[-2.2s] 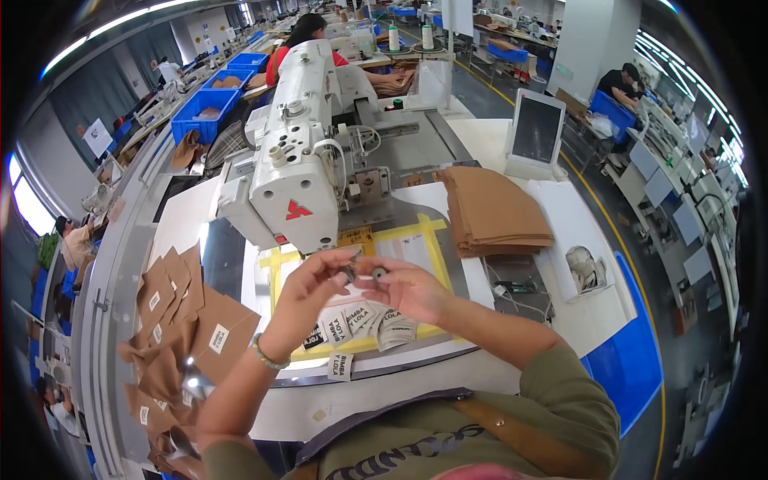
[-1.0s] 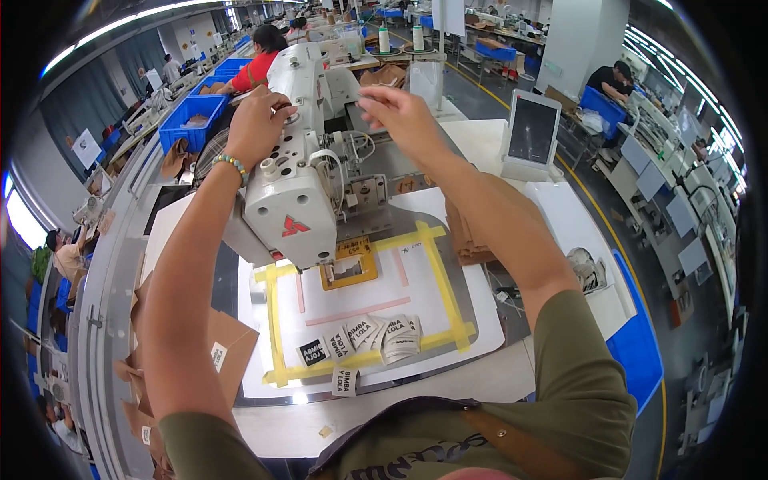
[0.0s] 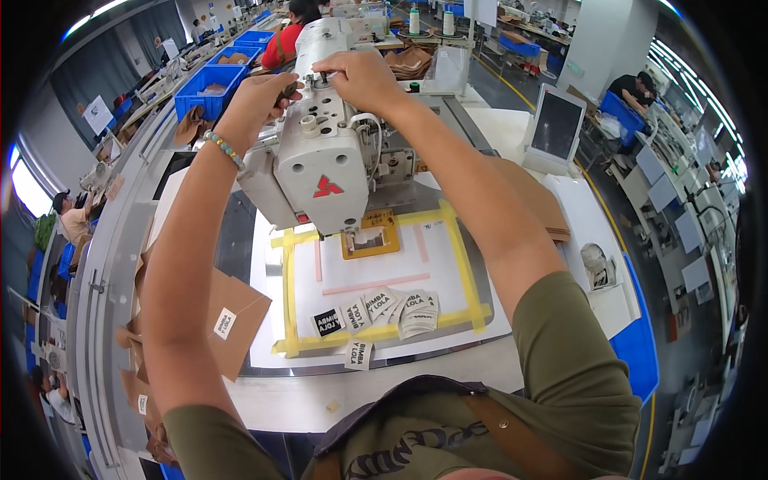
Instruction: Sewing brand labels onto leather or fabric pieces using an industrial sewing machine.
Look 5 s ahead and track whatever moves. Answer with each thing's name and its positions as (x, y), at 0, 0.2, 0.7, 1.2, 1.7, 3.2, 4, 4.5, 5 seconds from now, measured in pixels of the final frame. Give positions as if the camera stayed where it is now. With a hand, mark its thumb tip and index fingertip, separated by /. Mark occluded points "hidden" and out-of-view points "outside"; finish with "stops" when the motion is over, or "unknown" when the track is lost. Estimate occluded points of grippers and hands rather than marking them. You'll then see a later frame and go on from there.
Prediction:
left hand: (295, 74)/(300, 85) (302, 86)/(307, 92) (291, 106)/(296, 100) (292, 101)/(292, 101) (297, 94)/(299, 79) (307, 91)/(303, 62) (306, 87)/(309, 80) (307, 86)/(302, 84) (288, 102)/(283, 101)
right hand: (333, 76)/(314, 72) (337, 75)/(316, 76) (342, 72)/(343, 73) (335, 74)/(333, 76) (327, 65)/(334, 63) (335, 73)/(345, 67) (344, 72)/(343, 71) (330, 64)/(330, 63) (330, 68)/(326, 69)

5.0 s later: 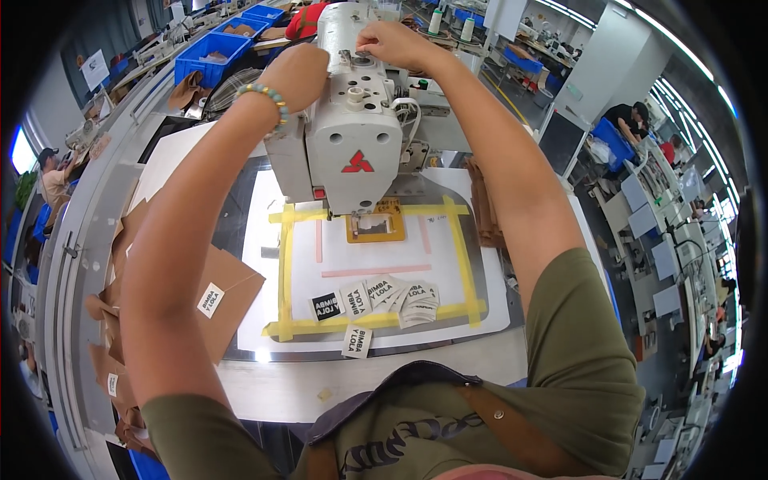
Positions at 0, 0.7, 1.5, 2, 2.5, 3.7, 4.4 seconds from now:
dark metal bobbin case: hidden hidden hidden hidden hidden (296, 71) (394, 145)
black and green thread snips: hidden hidden (528, 282) (528, 282) (522, 262) hidden (486, 208)
left hand: (314, 74)/(308, 73) (266, 123)/(273, 134) (232, 101)/(237, 99) (200, 107)/(207, 101) (218, 97)/(222, 83) (301, 77)/(306, 50) (428, 161)/(473, 118)
right hand: (360, 49)/(355, 49) (360, 49)/(351, 39) (435, 72)/(432, 52) (579, 276)/(579, 265) (526, 269)/(519, 261) (368, 70)/(367, 65) (487, 160)/(419, 174)

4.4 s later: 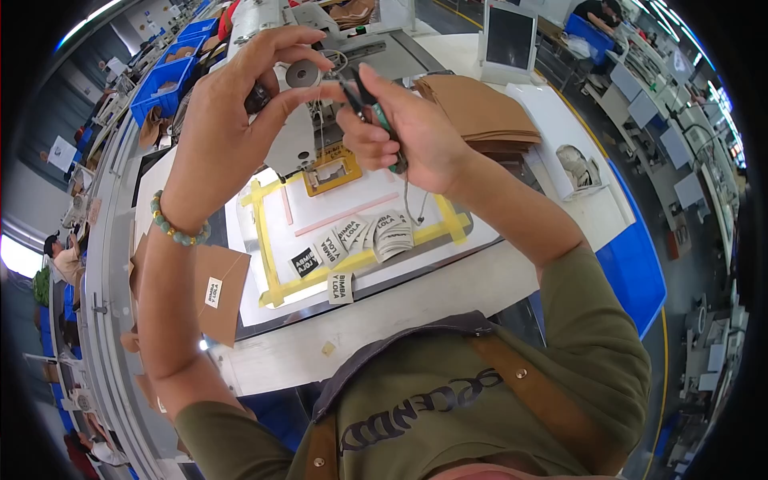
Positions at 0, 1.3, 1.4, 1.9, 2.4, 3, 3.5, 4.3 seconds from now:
dark metal bobbin case: (254, 98) (341, 208) (342, 215) (342, 230) (338, 231) (325, 225) (342, 236) (357, 219)
bobbin wound with white thread: (302, 76) (372, 195) (372, 203) (369, 215) (362, 213) (347, 203) (364, 217) (366, 228)
black and green thread snips: (372, 110) (564, 210) (542, 198) (515, 191) stops
left hand: (297, 95)/(315, 37) (369, 206)/(373, 166) (371, 213)/(373, 175) (372, 225)/(365, 189) (368, 222)/(358, 191) (352, 214)/(337, 183) (372, 228)/(361, 195) (355, 222)/(360, 185)
right hand: (366, 66)/(309, 109) (553, 210)/(556, 197) (535, 194)/(538, 181) (380, 228)/(366, 210) (475, 250)/(466, 248) (393, 258)/(395, 253) (375, 222)/(366, 192) (373, 234)/(366, 219)

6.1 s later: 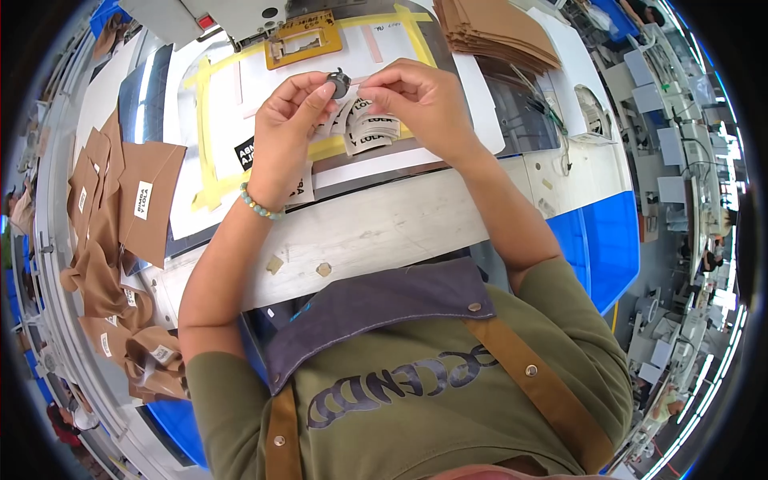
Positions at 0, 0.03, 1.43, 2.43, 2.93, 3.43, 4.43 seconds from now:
dark metal bobbin case: (337, 84) (337, 84) (340, 91) (348, 94) (352, 97) (352, 92) (344, 89)
left hand: (325, 89)/(329, 79) (324, 88)/(330, 78) (339, 105)/(338, 84) (346, 109)/(344, 86) (350, 109)/(350, 88) (338, 98)/(341, 84) (327, 92)/(333, 80)
right hand: (365, 96)/(357, 84) (367, 94)/(359, 84) (372, 96)/(369, 102) (390, 81)/(373, 62) (378, 83)/(366, 76) (365, 91)/(357, 83) (382, 76)/(367, 55)

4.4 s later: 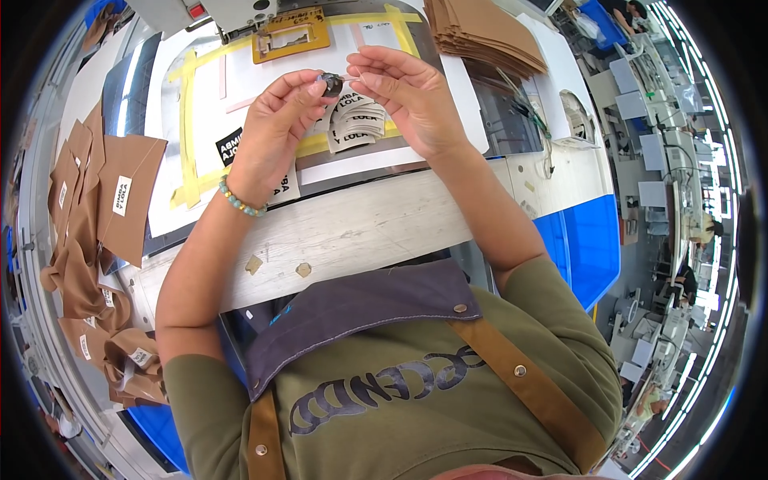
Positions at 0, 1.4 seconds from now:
right hand: (369, 74)/(356, 51) (365, 76)/(355, 76)

